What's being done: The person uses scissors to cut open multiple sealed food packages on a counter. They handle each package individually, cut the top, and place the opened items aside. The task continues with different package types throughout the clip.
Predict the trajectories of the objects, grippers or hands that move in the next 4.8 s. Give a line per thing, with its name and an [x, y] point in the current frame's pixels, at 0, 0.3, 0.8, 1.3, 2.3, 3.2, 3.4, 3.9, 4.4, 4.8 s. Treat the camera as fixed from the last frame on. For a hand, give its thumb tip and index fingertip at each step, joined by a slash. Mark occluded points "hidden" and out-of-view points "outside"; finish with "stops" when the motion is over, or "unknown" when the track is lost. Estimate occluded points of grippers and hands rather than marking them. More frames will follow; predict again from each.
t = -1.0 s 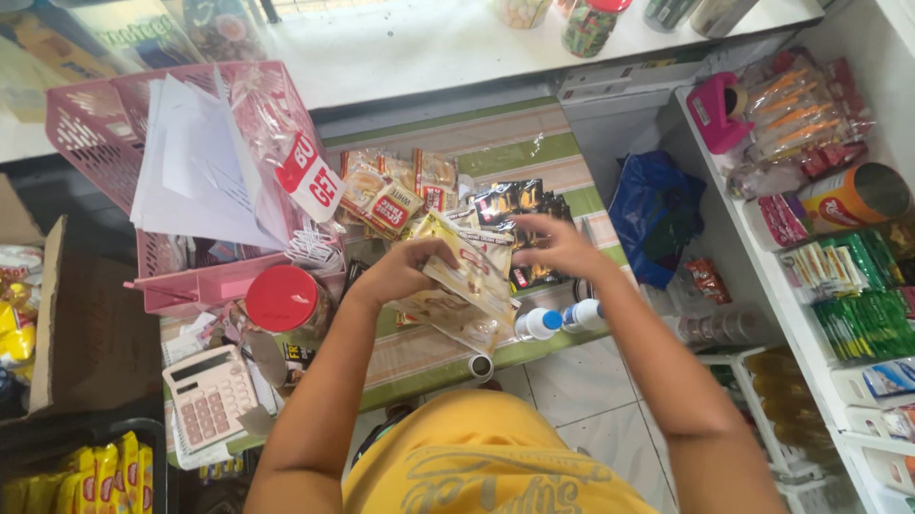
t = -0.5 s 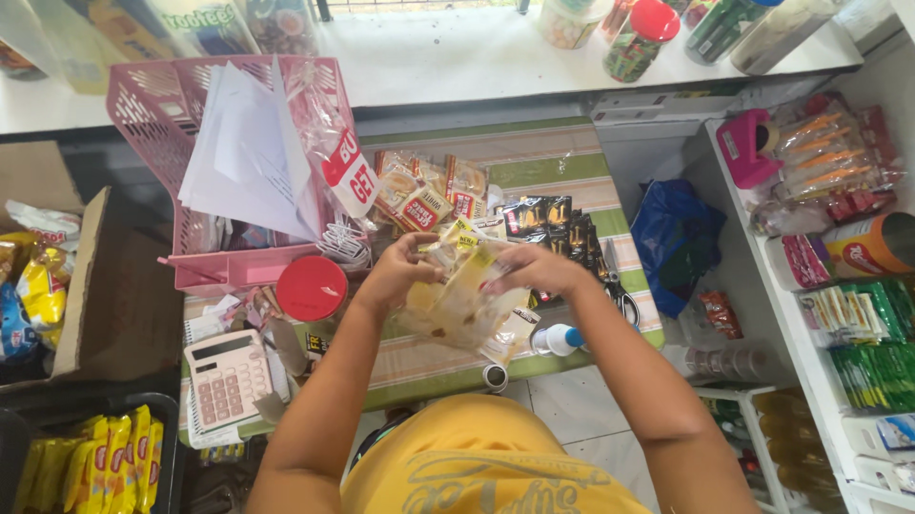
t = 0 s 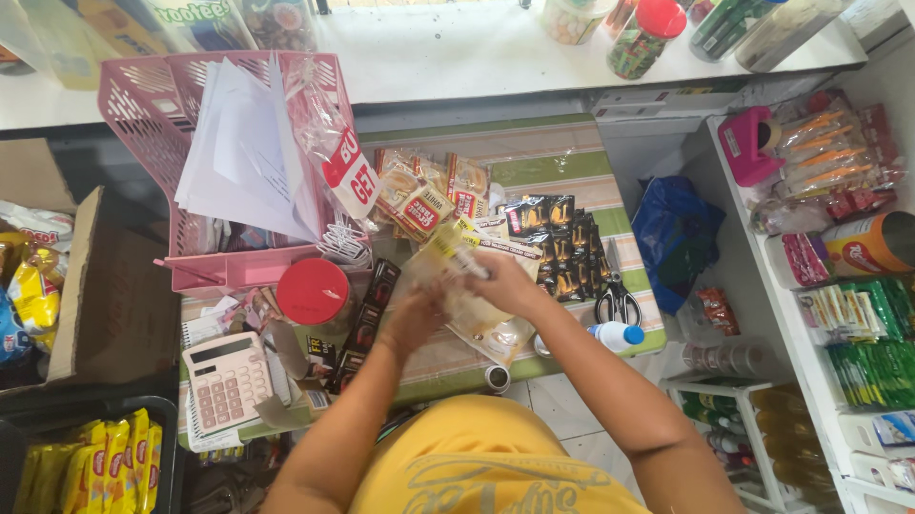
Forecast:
bunch of cream coffee sachets: [440, 274] [436, 306] [431, 295] [413, 299] [421, 276] [401, 296] [401, 295] [403, 307] [418, 300] [414, 297]
cream coffee sachet: hidden hidden hidden hidden hidden [478, 317] [481, 307] [471, 300] [465, 289] hidden
left hand: [430, 283]/[445, 277] [415, 304]/[429, 289] [409, 276]/[435, 269] [389, 285]/[411, 273] [416, 277]/[431, 262] [385, 294]/[396, 280] [383, 296]/[394, 286] [385, 308]/[394, 304] [392, 301]/[413, 290] [396, 295]/[414, 287]
right hand: [467, 278]/[463, 264] [491, 268]/[499, 233] [475, 272]/[475, 254] [465, 276]/[484, 237] [434, 287]/[437, 235] [477, 308]/[485, 276] [476, 333]/[481, 285] [485, 299]/[487, 286] [467, 290]/[465, 267] [446, 276]/[443, 268]

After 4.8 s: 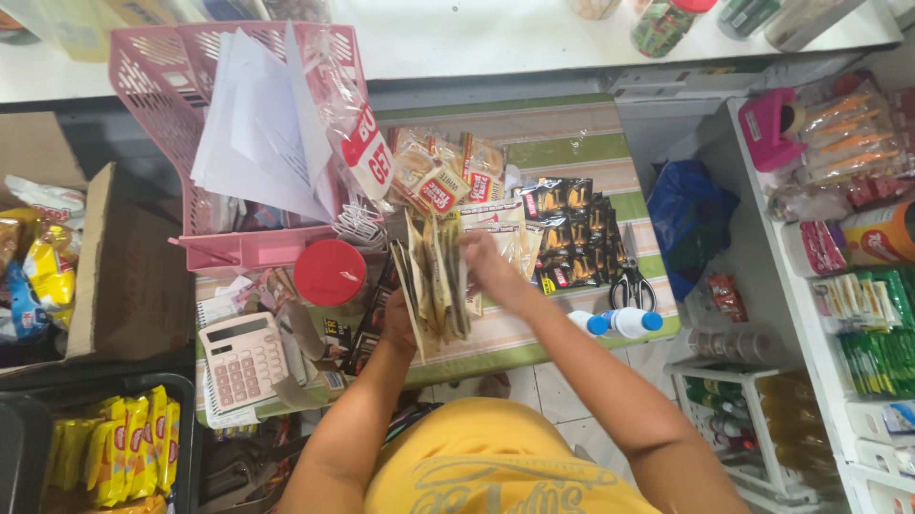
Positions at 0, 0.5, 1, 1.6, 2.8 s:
bunch of cream coffee sachets: [432, 280] [419, 297] [431, 281] [465, 290] [388, 264]
cream coffee sachet: [497, 243] [483, 253] [480, 256] hidden hidden
left hand: [413, 277]/[432, 269] [400, 296]/[415, 285] [401, 287]/[420, 277] [439, 276]/[470, 256] [359, 231]/[403, 231]
right hand: [467, 260]/[463, 252] [480, 243]/[479, 222] [483, 250]/[490, 240] [509, 239]/[492, 219] [507, 251]/[509, 212]

